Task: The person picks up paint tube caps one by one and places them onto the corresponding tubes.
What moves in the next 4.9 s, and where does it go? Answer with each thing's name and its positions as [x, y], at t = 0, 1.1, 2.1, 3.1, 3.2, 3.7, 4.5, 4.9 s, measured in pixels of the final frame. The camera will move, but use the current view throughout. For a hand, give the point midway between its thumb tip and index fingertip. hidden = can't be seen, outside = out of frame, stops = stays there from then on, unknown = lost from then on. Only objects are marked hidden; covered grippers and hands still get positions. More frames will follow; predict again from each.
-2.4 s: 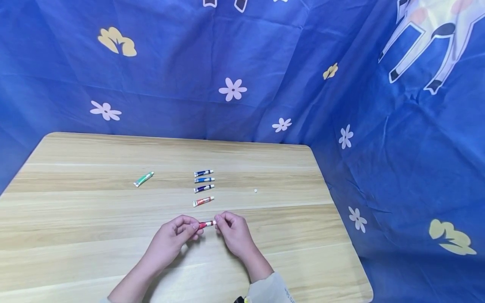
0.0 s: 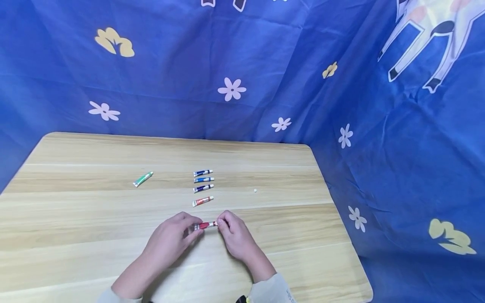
left hand: [189, 229] [186, 221] [181, 220] [138, 208] [133, 206] [117, 194] [122, 184] [124, 183]
right hand: [203, 224] [214, 214] [247, 192] [243, 190] [242, 190] [242, 191] [245, 189] [249, 187]

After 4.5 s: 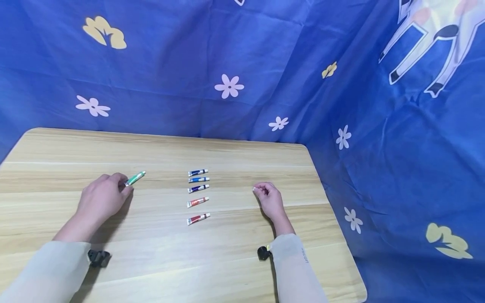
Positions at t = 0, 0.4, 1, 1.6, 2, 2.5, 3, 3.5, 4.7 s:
green paint tube: [135, 178] [135, 178] [131, 181] [132, 191] [129, 196] [131, 200] [132, 208] [136, 211] [169, 222]
small white cap: [254, 189] [258, 187] [259, 187] [261, 187] [263, 186] [265, 186] [260, 187] [252, 194] [218, 213]
left hand: [112, 185] [114, 184] [107, 187] [109, 196] [107, 200] [110, 205] [110, 211] [115, 215] [149, 229]
right hand: [241, 189] [245, 188] [245, 187] [247, 187] [249, 187] [250, 187] [245, 189] [238, 195] [203, 214]

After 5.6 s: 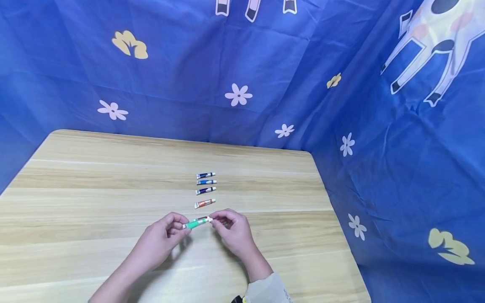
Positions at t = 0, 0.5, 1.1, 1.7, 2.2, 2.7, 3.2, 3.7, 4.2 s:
green paint tube: [195, 223] [195, 224] [198, 227] [198, 226] [202, 226] [208, 227] [209, 229] [210, 231] [207, 235]
small white cap: [210, 219] [208, 221] [210, 224] [211, 222] [214, 222] [220, 225] [220, 226] [221, 228] [217, 233]
left hand: [176, 230] [176, 230] [177, 233] [178, 232] [182, 232] [189, 231] [192, 232] [191, 234] [188, 238]
right hand: [197, 221] [195, 222] [196, 224] [198, 220] [201, 222] [206, 224] [208, 226] [213, 221] [212, 223]

